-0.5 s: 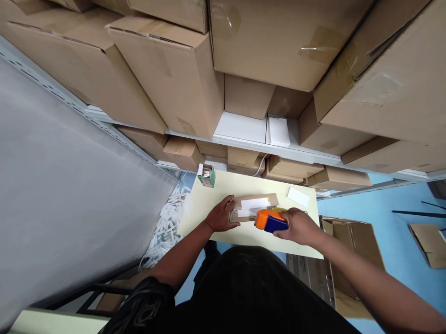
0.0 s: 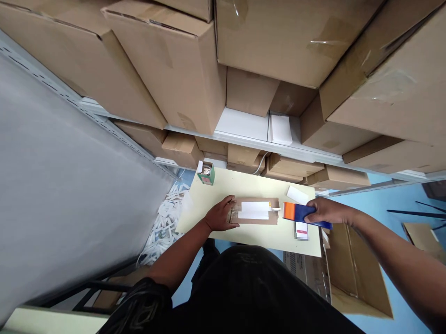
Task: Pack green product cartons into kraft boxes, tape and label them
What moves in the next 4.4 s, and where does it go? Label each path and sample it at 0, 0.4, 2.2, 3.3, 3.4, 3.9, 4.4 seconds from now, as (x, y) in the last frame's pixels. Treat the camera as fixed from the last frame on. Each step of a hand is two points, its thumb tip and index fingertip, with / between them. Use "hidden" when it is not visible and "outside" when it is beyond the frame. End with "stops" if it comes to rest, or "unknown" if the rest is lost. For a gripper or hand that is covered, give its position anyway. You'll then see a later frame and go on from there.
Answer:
small kraft box with white labels: (255, 211) (255, 209) (262, 216) (253, 222) (252, 222) (252, 226) (251, 210)
orange and blue tape dispenser: (301, 213) (304, 216) (301, 228) (281, 216) (280, 217) (282, 222) (282, 222)
left hand: (238, 227)/(237, 202) (238, 226)/(237, 198) (243, 230)/(246, 203) (229, 235)/(237, 209) (228, 235)/(236, 209) (235, 233)/(231, 206) (224, 215)/(225, 207)
right hand: (306, 221)/(308, 219) (309, 224)/(311, 222) (293, 219)/(296, 224) (276, 219)/(281, 221) (275, 220)/(279, 221) (277, 225)/(277, 231) (269, 233)/(269, 223)

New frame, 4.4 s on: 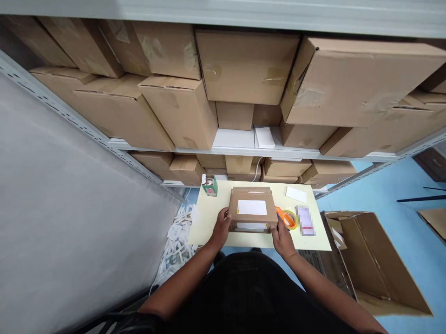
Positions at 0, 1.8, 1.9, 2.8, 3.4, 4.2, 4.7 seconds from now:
small kraft box with white labels: (252, 209) (248, 217) (250, 220) outside outside hidden hidden
left hand: (229, 215)/(229, 209) (229, 220)/(228, 216) (233, 224)/(231, 217) outside unknown

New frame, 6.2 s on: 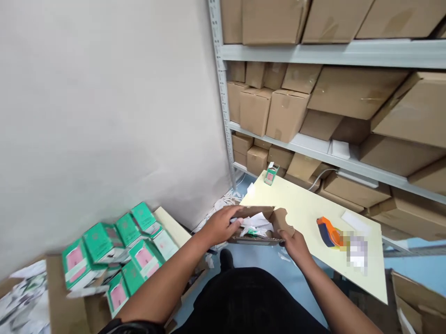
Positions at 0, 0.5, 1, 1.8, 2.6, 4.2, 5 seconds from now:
small kraft box with white labels: (258, 225) (268, 191) (279, 193) (282, 192) (280, 195) (265, 203) (156, 249)
green product carton: (271, 173) (271, 173) (271, 173) (273, 165) (278, 205) (258, 208) (176, 237)
crumpled white and green paper wad: (255, 225) (266, 190) (278, 192) (282, 191) hidden hidden hidden
left hand: (242, 221)/(244, 209) (254, 191)/(254, 181) (267, 177)/(264, 177) (273, 155)/(269, 151) (270, 192)/(275, 187) (245, 202)/(246, 201) (69, 330)/(116, 287)
right hand: (279, 229)/(277, 232) (284, 204)/(285, 204) (293, 205)/(293, 208) (310, 194)/(309, 197) (291, 203)/(293, 206) (281, 201)/(282, 204) (187, 232)/(191, 232)

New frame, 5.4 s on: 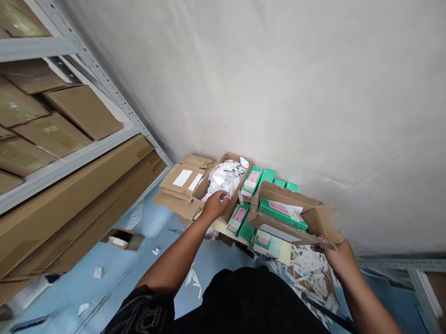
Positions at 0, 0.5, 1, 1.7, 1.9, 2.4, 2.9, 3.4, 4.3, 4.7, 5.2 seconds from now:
small kraft box with white labels: (289, 217) (275, 209) (269, 212) (261, 217) (261, 218) (260, 215) (269, 229) (340, 333) outside outside outside
green product carton: (283, 214) (269, 206) (263, 209) (255, 212) (255, 213) (255, 211) (263, 223) (339, 332) outside outside outside
small bunch of white paper scraps: hidden hidden (217, 174) (211, 174) (210, 171) (216, 165) (256, 223) (321, 318) outside outside hidden
left hand: (229, 198)/(228, 193) (219, 180)/(222, 175) (215, 176)/(218, 173) (212, 176)/(215, 174) (211, 174)/(214, 172) (216, 168)/(221, 165) (247, 193)/(260, 194) (319, 288)/(324, 272) outside outside outside
right hand: (316, 236)/(314, 238) (296, 224)/(295, 227) unknown

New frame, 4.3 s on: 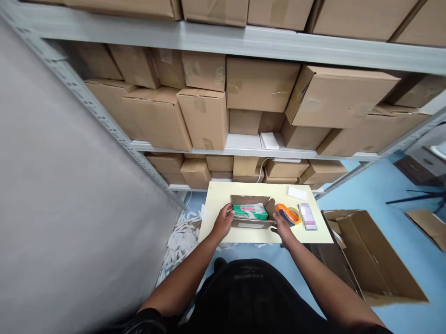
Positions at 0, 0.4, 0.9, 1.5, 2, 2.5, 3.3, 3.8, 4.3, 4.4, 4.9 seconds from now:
orange and blue tape dispenser: (287, 214) (287, 214) (287, 214) (287, 214) (287, 214) (287, 207) (259, 207) (259, 208) (255, 207) stops
left hand: (233, 211)/(232, 204) (238, 216)/(238, 203) (238, 206)/(234, 199) (238, 206)/(239, 201) (237, 208)/(239, 199) (239, 211)/(245, 206) (247, 200)/(247, 205) (229, 203)/(230, 209) (228, 205)/(230, 208) (230, 204)/(231, 207) (244, 215)/(238, 199)
right hand: (273, 214)/(270, 212) (266, 217)/(270, 208) (265, 212)/(269, 209) (262, 214)/(267, 209) (284, 217)/(287, 216) (288, 206)/(289, 212) (256, 203)/(264, 209) (257, 205)/(265, 209) (251, 205)/(262, 208) stops

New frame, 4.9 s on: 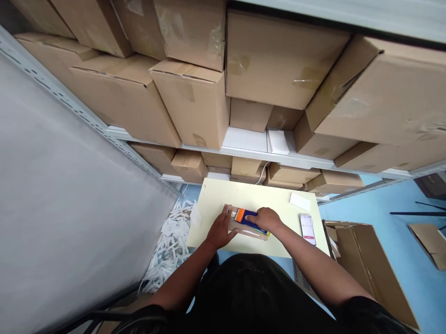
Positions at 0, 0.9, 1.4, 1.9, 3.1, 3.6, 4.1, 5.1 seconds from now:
small kraft box with white labels: (247, 225) (248, 222) (248, 222) (247, 222) (248, 220) (252, 208) stops
orange and blue tape dispenser: (249, 220) (302, 235) (285, 233) (288, 249) (286, 229) (285, 225) (290, 231) (287, 241)
left hand: (236, 228)/(231, 208) (237, 228)/(232, 207) (237, 228)/(232, 207) (237, 229)/(231, 207) (233, 224)/(228, 212) (232, 221)/(230, 213) (273, 219)/(273, 220) (277, 205)/(276, 205)
right hand: (246, 220)/(256, 220) (295, 231)/(306, 238) (275, 227)/(284, 233) (289, 238)/(288, 250) (265, 228)/(263, 226) (278, 226)/(283, 226) (289, 237)/(290, 240) (288, 236)/(281, 245)

